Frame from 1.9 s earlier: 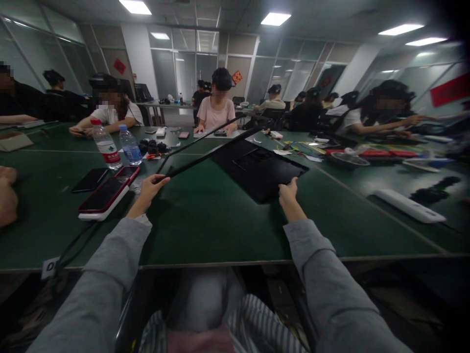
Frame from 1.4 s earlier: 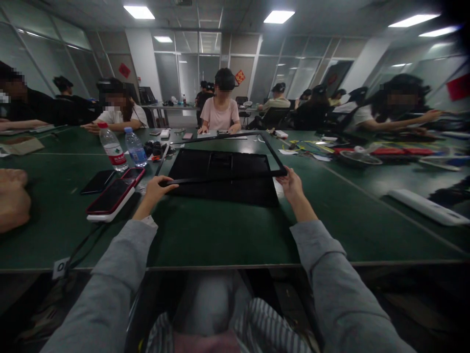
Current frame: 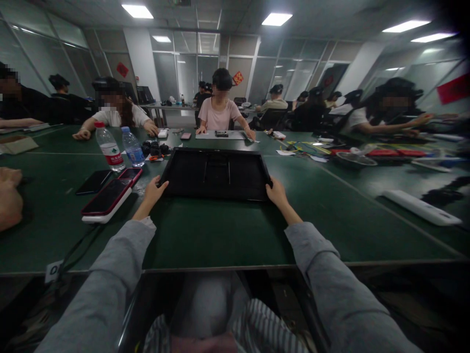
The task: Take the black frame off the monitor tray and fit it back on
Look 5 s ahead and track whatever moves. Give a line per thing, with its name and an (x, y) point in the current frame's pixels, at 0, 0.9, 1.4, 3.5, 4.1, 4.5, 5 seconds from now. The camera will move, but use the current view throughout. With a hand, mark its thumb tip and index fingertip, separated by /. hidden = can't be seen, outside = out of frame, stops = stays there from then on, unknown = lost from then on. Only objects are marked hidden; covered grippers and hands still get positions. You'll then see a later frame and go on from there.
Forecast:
black plastic monitor tray: (217, 175) (214, 176) (215, 176) (329, 180) stops
left hand: (169, 181)/(164, 176) (163, 183)/(160, 181) (163, 182)/(161, 180) (158, 183)/(158, 179) (158, 174)/(155, 172) (160, 178)/(159, 178) (163, 187)/(160, 185)
right hand: (266, 184)/(266, 175) (265, 185)/(265, 175) (267, 175)/(277, 168) unknown

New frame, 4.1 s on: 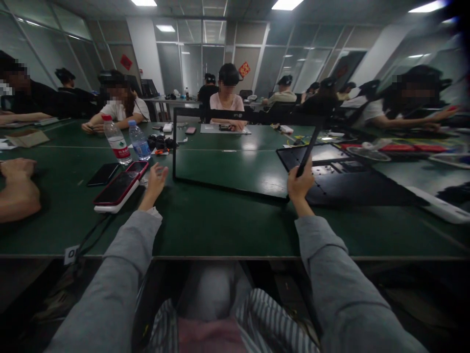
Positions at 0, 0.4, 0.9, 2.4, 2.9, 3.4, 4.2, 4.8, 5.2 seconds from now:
black rectangular monitor frame: hidden (218, 160) (220, 176) (220, 174) (223, 163) (217, 144) (219, 140) (227, 161) (225, 166)
black plastic monitor tray: (338, 176) (338, 176) (338, 176) (338, 176) (338, 176) (306, 171) (268, 165) (224, 169) (224, 169)
left hand: (165, 168)/(161, 166) (166, 172)/(165, 172) (169, 181)/(167, 179) (188, 190)/(182, 188) (186, 183)/(182, 182) (182, 175)/(177, 175) (180, 176)/(174, 174) (184, 183)/(180, 179) (183, 184)/(181, 179)

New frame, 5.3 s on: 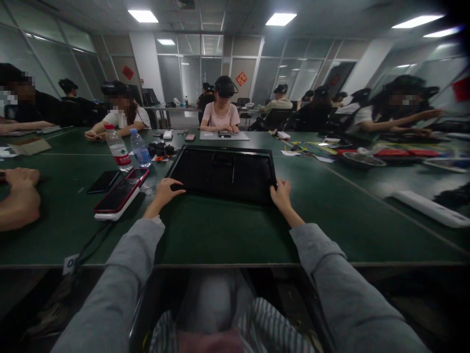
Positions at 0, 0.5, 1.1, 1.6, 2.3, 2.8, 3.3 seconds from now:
black rectangular monitor frame: (224, 174) (223, 175) (220, 176) (219, 177) (219, 177) stops
black plastic monitor tray: (224, 176) (223, 177) (220, 178) (220, 179) (220, 179) (215, 180) (334, 180)
left hand: (185, 191)/(182, 187) (187, 190)/(182, 192) (171, 184)/(168, 182) (168, 182)/(166, 181) (170, 183)/(169, 180) (166, 181)/(162, 186) (170, 180)/(164, 172)
right hand: (272, 187)/(271, 179) (273, 187)/(272, 178) (272, 185)/(272, 177) (271, 185)/(271, 177) (270, 185)/(271, 178) (268, 182)/(268, 177) (277, 176)/(284, 168)

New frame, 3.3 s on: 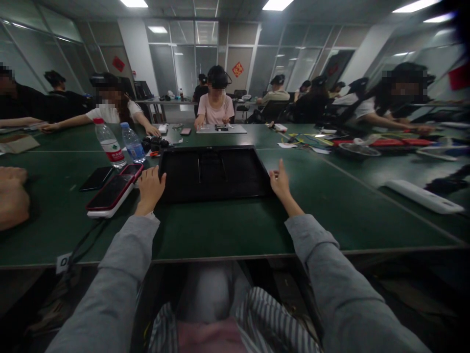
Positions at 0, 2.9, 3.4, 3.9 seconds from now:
black rectangular monitor frame: (211, 172) (330, 166) (280, 158) (239, 152)
left hand: (164, 175)/(157, 167) (160, 176)/(160, 178) (160, 178)/(161, 178) (165, 174)/(153, 164)
right hand: (272, 168)/(280, 159) (340, 189)/(377, 182) unknown

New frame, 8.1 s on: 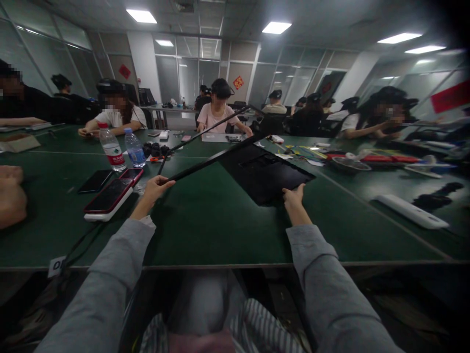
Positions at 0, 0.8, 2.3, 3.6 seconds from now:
black rectangular monitor frame: (214, 144) (218, 171) (213, 178) (215, 183)
left hand: (176, 182)/(168, 182) (179, 194)/(172, 189) (178, 202)/(171, 198) (163, 181)/(161, 181)

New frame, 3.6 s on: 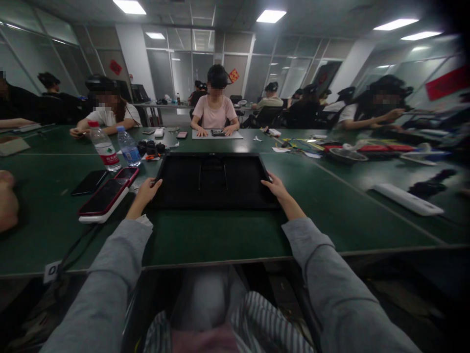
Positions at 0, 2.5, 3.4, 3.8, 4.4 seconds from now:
black plastic monitor tray: (213, 181) (322, 175) stops
left hand: (160, 180)/(157, 180) (158, 178)/(150, 174) (159, 188)/(157, 187) (160, 189)/(156, 187) (165, 185)/(159, 182)

